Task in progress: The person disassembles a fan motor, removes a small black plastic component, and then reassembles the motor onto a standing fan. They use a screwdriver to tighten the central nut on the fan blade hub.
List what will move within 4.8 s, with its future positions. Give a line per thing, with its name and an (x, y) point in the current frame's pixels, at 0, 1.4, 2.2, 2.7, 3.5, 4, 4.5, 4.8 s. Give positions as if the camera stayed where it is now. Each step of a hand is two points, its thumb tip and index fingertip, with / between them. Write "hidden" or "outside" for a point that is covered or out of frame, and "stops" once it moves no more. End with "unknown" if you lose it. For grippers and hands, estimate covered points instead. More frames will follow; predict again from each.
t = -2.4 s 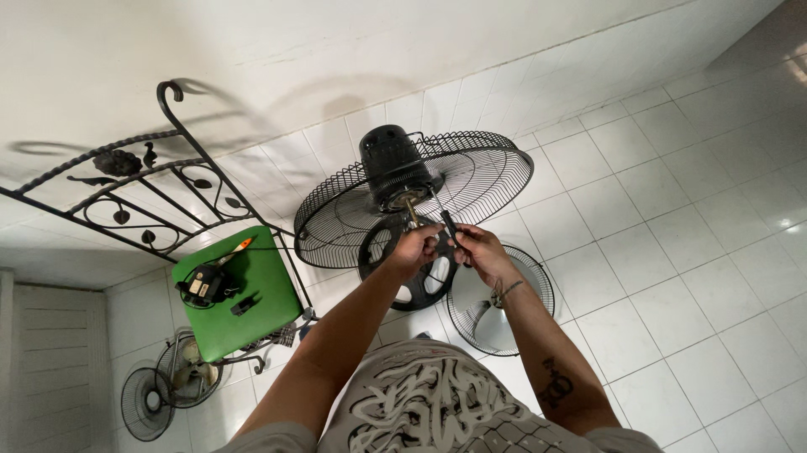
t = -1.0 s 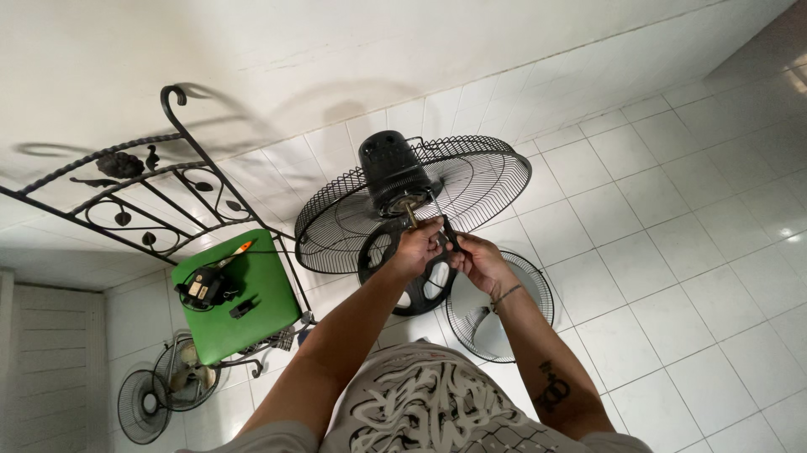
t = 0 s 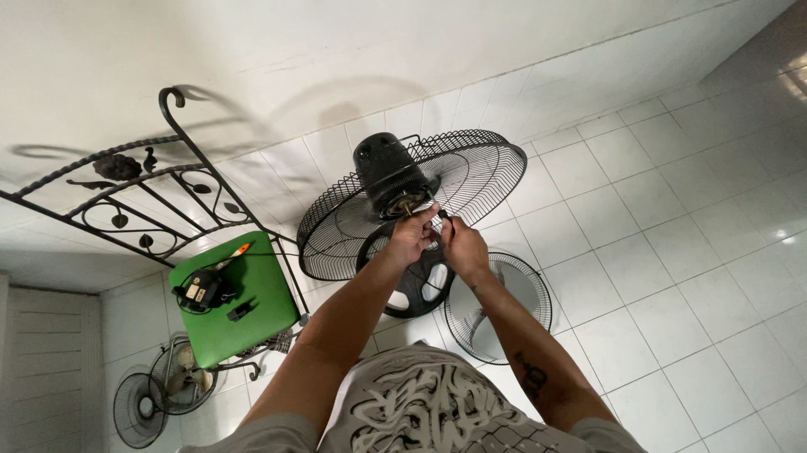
right hand: (444, 223)/(449, 228) (443, 211)/(448, 218) (455, 218)/(467, 206) (461, 233)/(462, 237) (456, 233)/(459, 239) (463, 232)/(452, 240) (470, 227)/(452, 243) (453, 235)/(460, 237)

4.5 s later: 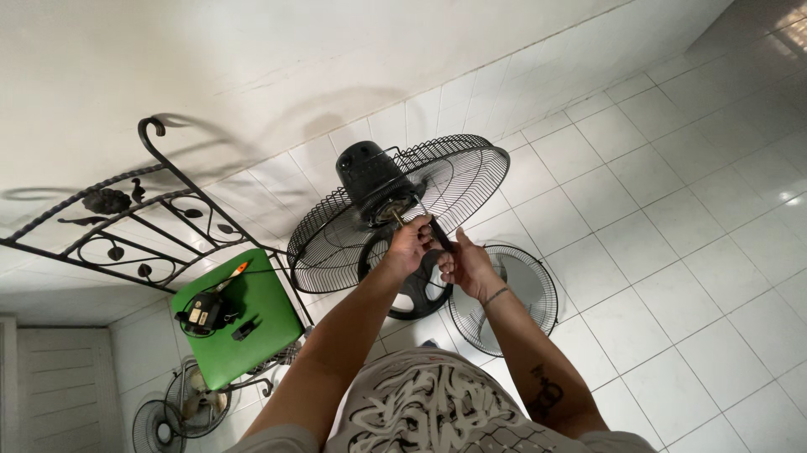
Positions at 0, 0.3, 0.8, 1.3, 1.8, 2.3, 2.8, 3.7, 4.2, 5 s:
right hand: (457, 230)/(440, 247) (440, 240)/(448, 241) (441, 243)/(448, 246) (444, 240)/(441, 247) (453, 234)/(440, 248) (449, 232)/(447, 243) (443, 239)/(448, 240) (457, 230)/(438, 244) stops

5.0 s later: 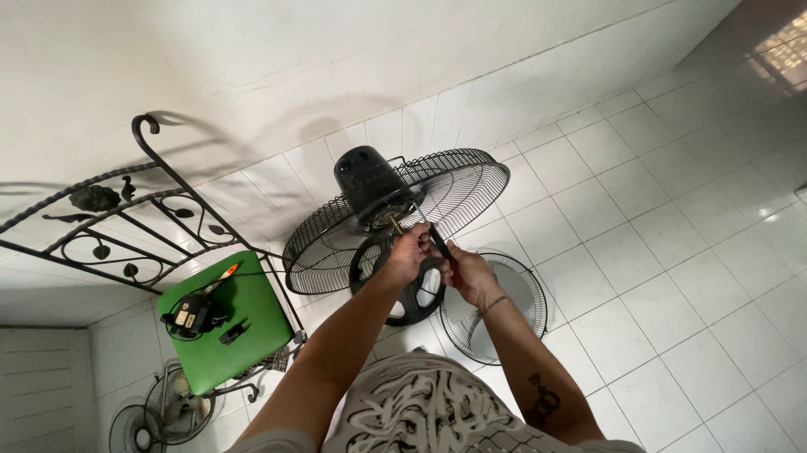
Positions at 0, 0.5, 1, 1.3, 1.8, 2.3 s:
right hand: (452, 241)/(438, 255) (439, 251)/(448, 251) (439, 246)/(439, 250) (447, 237)/(443, 251) (433, 244)/(438, 245) (443, 247)/(436, 250)

